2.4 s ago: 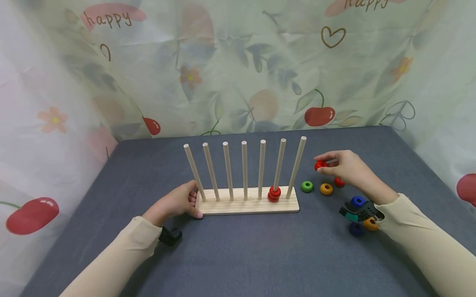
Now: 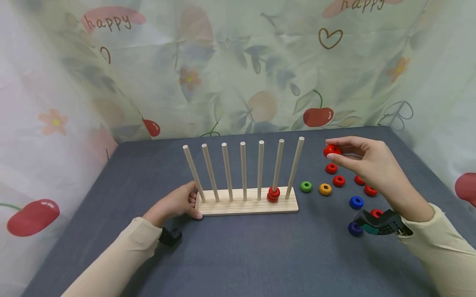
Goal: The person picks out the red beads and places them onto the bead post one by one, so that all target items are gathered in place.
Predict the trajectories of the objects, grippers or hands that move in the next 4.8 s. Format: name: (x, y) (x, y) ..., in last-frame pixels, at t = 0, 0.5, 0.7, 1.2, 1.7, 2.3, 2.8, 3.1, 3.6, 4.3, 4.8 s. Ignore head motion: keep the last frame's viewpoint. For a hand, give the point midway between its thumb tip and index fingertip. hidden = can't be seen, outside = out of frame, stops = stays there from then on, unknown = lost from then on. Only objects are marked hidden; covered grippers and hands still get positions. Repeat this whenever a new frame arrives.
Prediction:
red bead: (332, 151) (332, 148) (331, 148) (327, 149) (325, 148) (319, 153) (310, 149) (303, 144) (292, 133) (283, 133) (284, 134)
right hand: (323, 150) (324, 148) (323, 148) (319, 150) (318, 149) (312, 154) (304, 151) (298, 146) (285, 135) (277, 135) (277, 137)

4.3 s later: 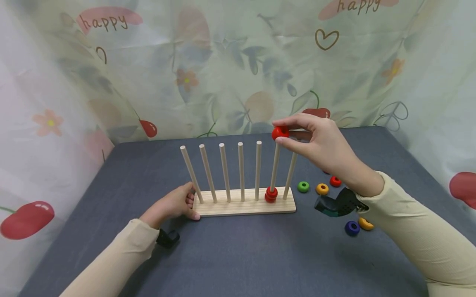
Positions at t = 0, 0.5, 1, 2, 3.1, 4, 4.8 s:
red bead: (280, 134) (281, 135) (280, 135) (279, 139) (279, 139) (272, 188) (272, 188)

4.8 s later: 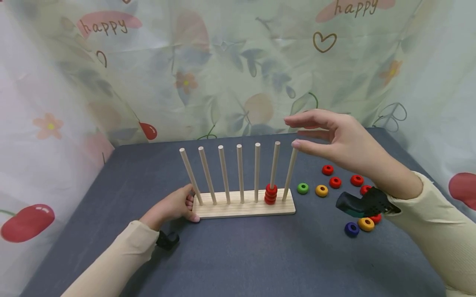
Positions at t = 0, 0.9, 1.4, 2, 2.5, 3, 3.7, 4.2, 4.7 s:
right hand: (287, 135) (336, 160) (356, 176) (364, 195) (364, 205) (362, 211) stops

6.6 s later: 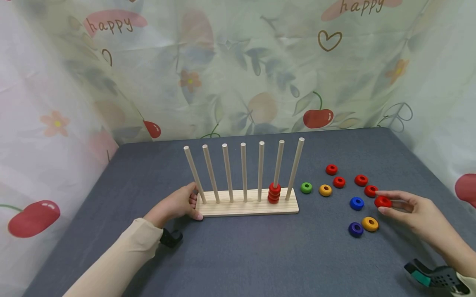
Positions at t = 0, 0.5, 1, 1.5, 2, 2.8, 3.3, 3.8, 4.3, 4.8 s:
red bead: (383, 203) (376, 199) (367, 197) (359, 194) (355, 193) (342, 183) (336, 175) (333, 167) (331, 159) (326, 152)
right hand: (369, 198) (363, 195) (355, 194) (348, 190) (344, 189) (334, 182) (326, 175) (325, 168) (324, 160) (319, 154)

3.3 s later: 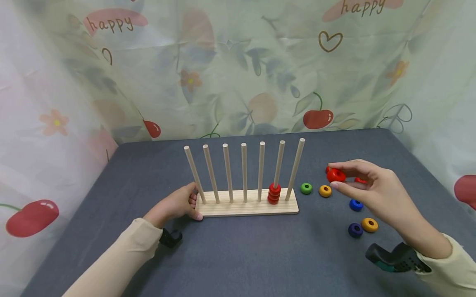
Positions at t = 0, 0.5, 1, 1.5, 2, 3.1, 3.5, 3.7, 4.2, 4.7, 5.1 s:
red bead: (336, 176) (333, 167) (332, 159) (327, 153) (316, 147) (289, 143) (289, 139) (290, 135) (288, 129) (286, 129) (285, 131)
right hand: (326, 176) (325, 169) (325, 161) (320, 154) (310, 149) (282, 146) (282, 141) (283, 137) (283, 131) stops

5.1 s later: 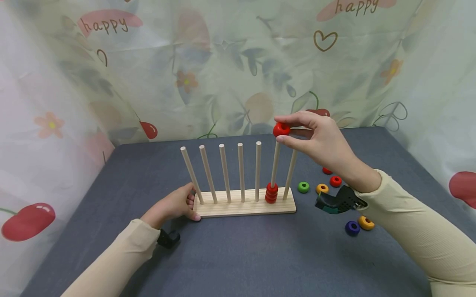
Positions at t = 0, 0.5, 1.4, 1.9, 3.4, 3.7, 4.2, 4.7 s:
right hand: (276, 131) (275, 133) (274, 135) (274, 137) (272, 140) stops

